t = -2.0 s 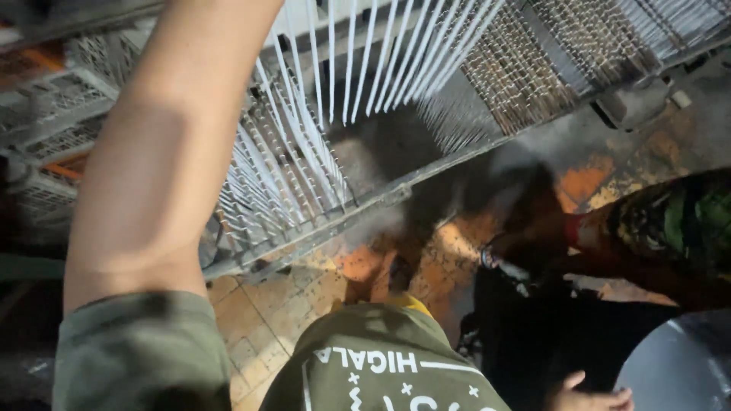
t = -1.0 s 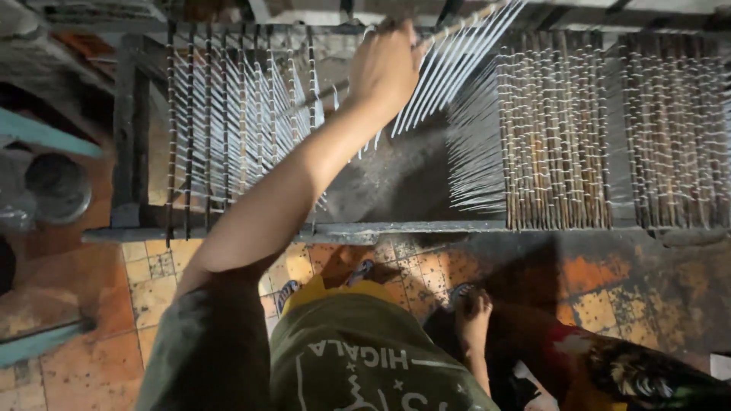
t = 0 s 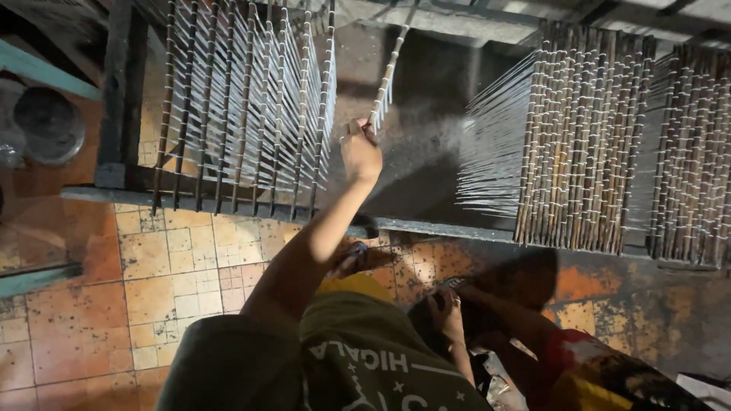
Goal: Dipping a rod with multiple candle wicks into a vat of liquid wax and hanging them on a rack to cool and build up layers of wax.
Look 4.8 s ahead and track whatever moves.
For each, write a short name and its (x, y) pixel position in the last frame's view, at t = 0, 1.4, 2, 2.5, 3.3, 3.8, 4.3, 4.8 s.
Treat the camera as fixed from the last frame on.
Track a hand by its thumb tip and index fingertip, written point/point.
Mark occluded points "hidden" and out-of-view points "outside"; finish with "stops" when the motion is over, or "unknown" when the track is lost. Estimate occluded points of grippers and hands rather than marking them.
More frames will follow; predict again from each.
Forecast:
rod with wax-coated wicks: (378, 108) (347, 116) (352, 98) (351, 93) (332, 113) (344, 118) stops
left hand: (365, 130)/(367, 124) (346, 142)/(339, 126) (337, 157)/(334, 141) (348, 139)/(350, 121) (348, 135)/(352, 113) (391, 245)/(392, 233) (339, 223)/(339, 215) (326, 133)/(320, 135)
right hand: (432, 298)/(436, 292) (422, 305)/(428, 295) (494, 346)/(503, 332) (412, 276)/(417, 265) (402, 282)/(404, 270) (381, 253)/(385, 246) (375, 220)/(375, 213) (374, 133)/(368, 120)

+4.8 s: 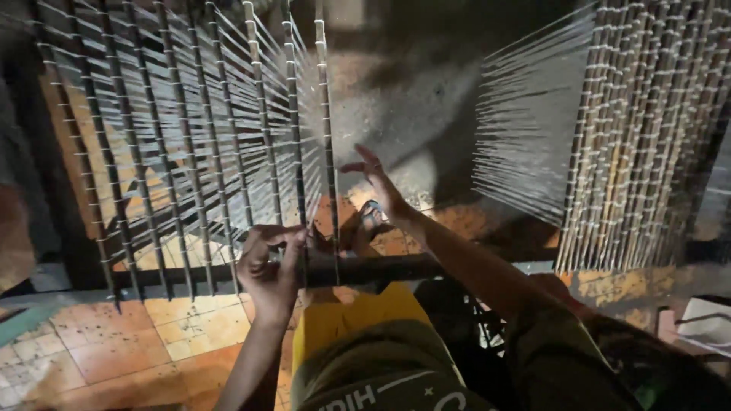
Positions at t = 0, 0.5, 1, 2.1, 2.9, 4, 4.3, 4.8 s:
left hand: (307, 234)/(299, 238) (306, 224)/(303, 226) (311, 226)/(310, 222) outside outside outside outside outside
right hand: (370, 168)/(359, 145) (356, 176)/(345, 152) (354, 170)/(347, 146) (453, 389)/outside outside outside outside outside

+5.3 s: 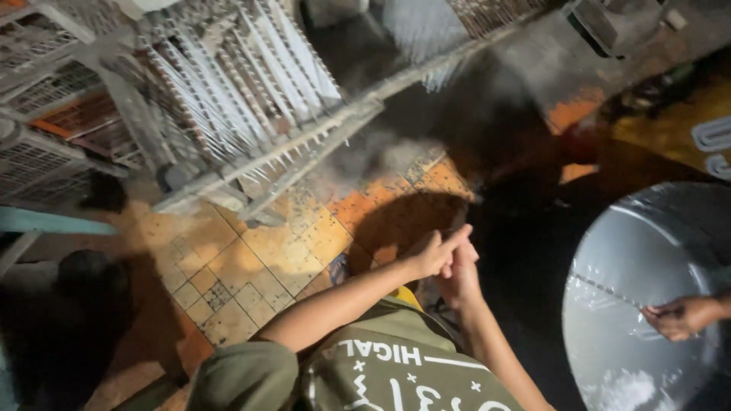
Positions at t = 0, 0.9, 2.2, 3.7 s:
left hand: (469, 227)/(453, 249) (235, 124)/(225, 106) (293, 89)/(295, 88) (188, 105)/(187, 118)
right hand: (463, 230)/(446, 244) (389, 147)/(392, 133) (343, 104)/(341, 86) (327, 117)/(328, 107)

